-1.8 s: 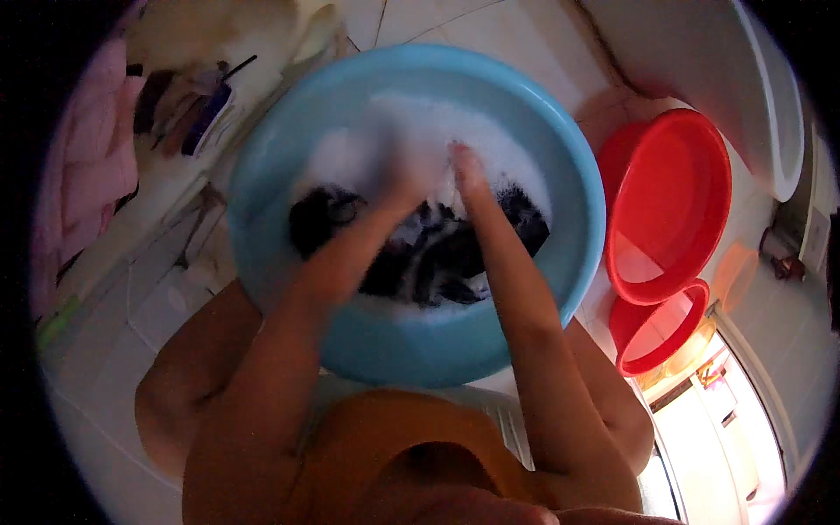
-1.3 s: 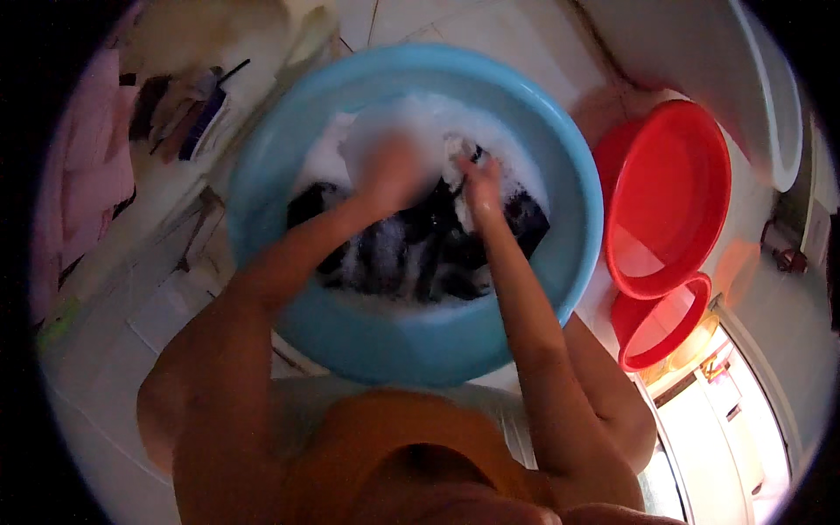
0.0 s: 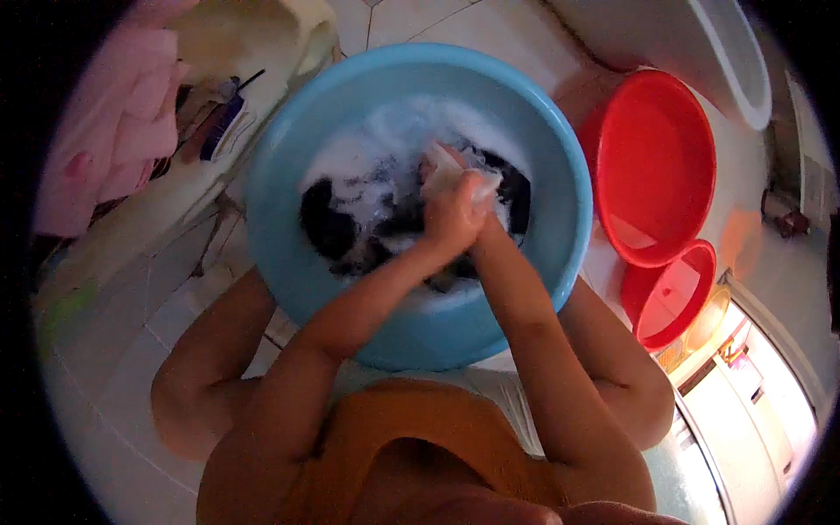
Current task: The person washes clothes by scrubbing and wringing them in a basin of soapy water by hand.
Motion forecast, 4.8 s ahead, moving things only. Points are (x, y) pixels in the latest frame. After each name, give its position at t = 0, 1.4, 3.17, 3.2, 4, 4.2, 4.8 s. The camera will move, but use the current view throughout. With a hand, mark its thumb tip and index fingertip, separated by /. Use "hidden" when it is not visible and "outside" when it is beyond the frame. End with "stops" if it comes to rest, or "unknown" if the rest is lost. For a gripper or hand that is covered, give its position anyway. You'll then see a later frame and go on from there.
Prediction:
white garment with black trim: (459, 179) (419, 250) (444, 200) (443, 201) (455, 224) (462, 143) (435, 172)
left hand: (483, 194)/(477, 177) (380, 242)/(387, 233) (409, 226)/(400, 206) (409, 228)/(400, 208) (408, 214)/(422, 203) (411, 144)/(426, 114) (418, 161)/(411, 146)
right hand: (426, 165)/(429, 159) (456, 273)/(444, 249) (457, 230)/(476, 195) (457, 232)/(475, 197) (461, 266)/(471, 205) (469, 190)/(504, 140) (451, 150)/(445, 149)

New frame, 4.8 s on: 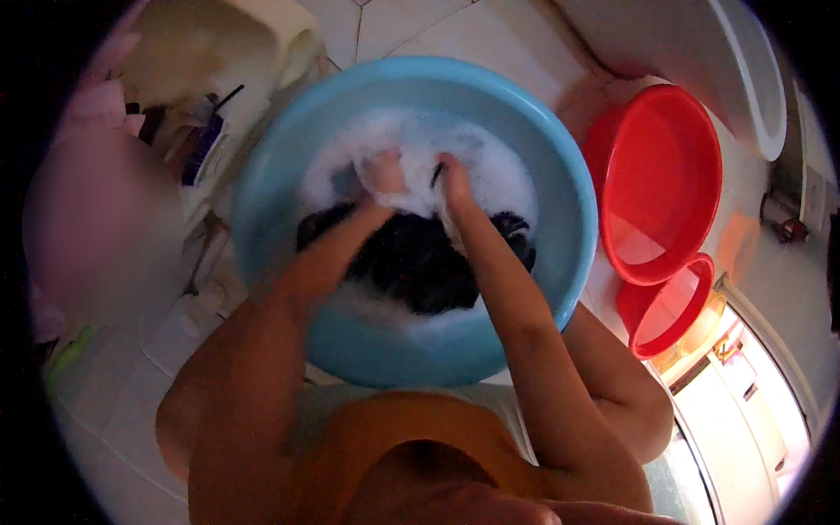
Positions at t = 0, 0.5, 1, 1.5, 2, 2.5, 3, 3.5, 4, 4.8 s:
white garment with black trim: (417, 181) (443, 169) (466, 176) (407, 177) (431, 186) (454, 180) (421, 232) (393, 278) (394, 266) (399, 258)
left hand: (398, 171)/(390, 153) (402, 162)/(388, 155) (485, 192)/(476, 170) (399, 194)/(402, 176) (406, 160)/(393, 148) (468, 202)/(465, 185) (424, 241)/(408, 229) (380, 308)/(389, 301) (369, 295)/(371, 262) (346, 275)/(347, 260)
right hand: (434, 157)/(429, 154) (468, 158)/(445, 157) (446, 160)/(439, 151) (426, 170)/(427, 163) (453, 170)/(436, 164) (434, 162)/(428, 155) (433, 244)/(429, 217) (417, 248)/(417, 229) (429, 265)/(422, 251) (463, 265)/(458, 241)

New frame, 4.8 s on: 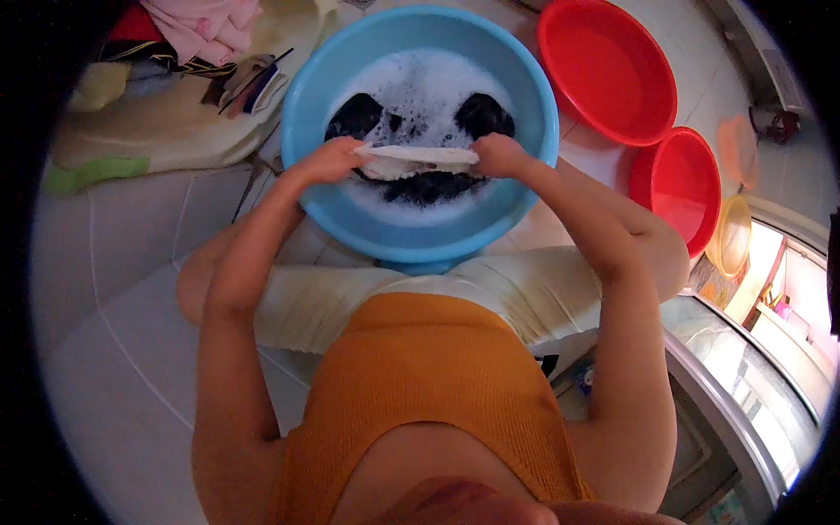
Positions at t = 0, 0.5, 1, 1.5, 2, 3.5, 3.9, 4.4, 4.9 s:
white garment with black trim: (413, 159) (414, 114) (398, 161) (419, 152) (433, 106) (436, 162) (411, 154) (422, 159) (408, 155)
left hand: (363, 162)/(366, 158) (424, 130)/(422, 124) (403, 121)/(399, 133) (377, 166)/(377, 155) (423, 121)/(417, 110) (425, 170)/(423, 157) (382, 141)/(387, 128) (430, 133)/(422, 137) (441, 133)/(429, 142)
right hand: (477, 175)/(471, 155) (422, 103)/(404, 105) (394, 139)/(386, 142) (446, 134)/(456, 144) (434, 103)/(421, 109) (438, 175)/(444, 151) (448, 183)/(448, 169) (419, 127)/(401, 134) (416, 126)/(396, 136)

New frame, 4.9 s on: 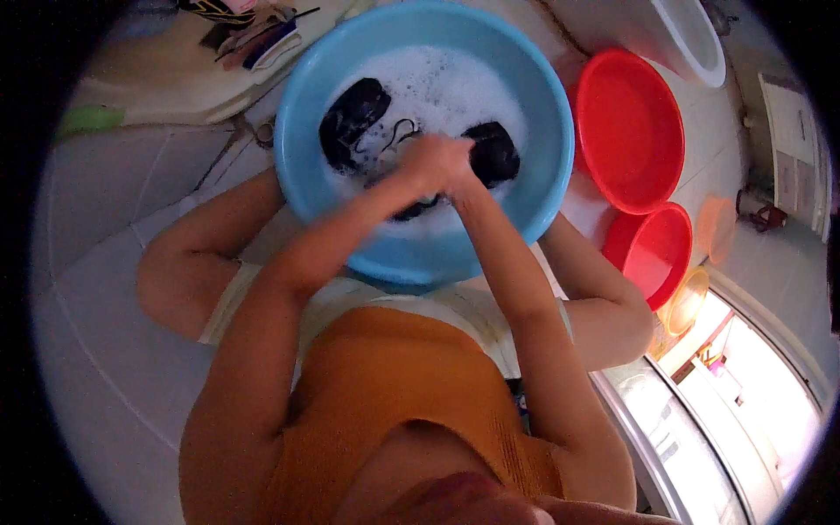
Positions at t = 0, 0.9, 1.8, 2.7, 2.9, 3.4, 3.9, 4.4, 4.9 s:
white garment with black trim: (417, 155) (462, 129) (424, 159) (423, 161) (438, 172) (393, 88) stops
black garment: (413, 205) (413, 205) (413, 205) (396, 183) (399, 186) (403, 186) (413, 235) (442, 178) (422, 139)
left hand: (460, 143)/(442, 145) (429, 136)/(423, 123) (404, 120)/(404, 127) (370, 137)/(353, 131) (410, 133)/(397, 128) (377, 195)/(373, 186) (356, 229)/(389, 202) (382, 150)/(387, 134) (435, 123)/(430, 125)
right hand: (435, 126)/(410, 130) (471, 127)/(447, 119) (433, 127)/(413, 130) (410, 193)/(410, 169) (410, 196)/(402, 170) (423, 219)/(420, 198) (469, 241)/(467, 220) (509, 153)/(453, 139) (436, 128)/(417, 128)

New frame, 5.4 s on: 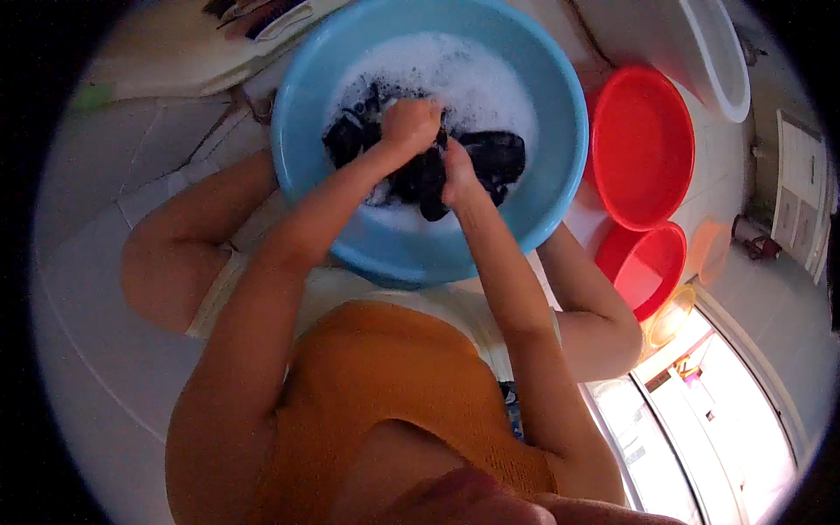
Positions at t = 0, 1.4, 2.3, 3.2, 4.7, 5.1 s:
black garment: (417, 171) (470, 125) (432, 145) (430, 173) (457, 174) (445, 189)
left hand: (447, 123)/(442, 127) (489, 153)/(477, 140) (413, 108)/(409, 102) (447, 123)/(422, 135) (439, 112)/(466, 123) (422, 135)/(442, 148)
right hand: (450, 132)/(428, 134) (481, 114)/(457, 106) (471, 141)/(457, 136) (453, 144)/(433, 142) (508, 172)/(466, 159) (479, 160)/(434, 157)

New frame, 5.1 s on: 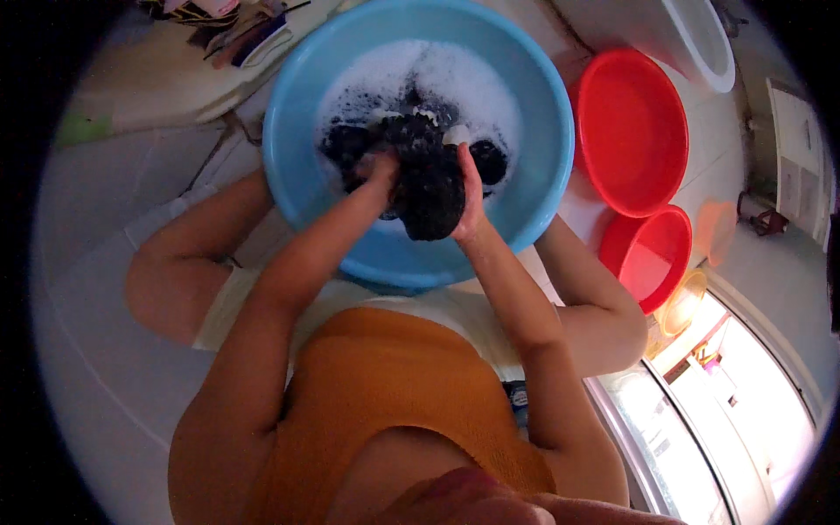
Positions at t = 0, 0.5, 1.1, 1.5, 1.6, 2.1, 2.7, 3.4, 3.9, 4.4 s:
black garment: (427, 181) (409, 156) (400, 167) (402, 178) (411, 154) (422, 147) (398, 152) (422, 203) (417, 209) (413, 208)
left hand: (400, 134)/(424, 145) (400, 110)/(420, 117) (444, 177)/(433, 162) (421, 127)/(409, 130) (408, 110)/(411, 122) (440, 144)/(434, 123) (384, 108)/(395, 129) (390, 230)/(410, 187) (379, 212)/(389, 189) (358, 206)/(354, 189)
right hand: (458, 148)/(411, 150) (431, 168)/(417, 162) (432, 139)/(412, 130) (423, 137)/(401, 138) (458, 127)/(427, 123) (455, 129)/(440, 126) (428, 140)/(404, 138) (457, 151)/(448, 133) (443, 207)/(447, 198) (465, 215)/(467, 203)

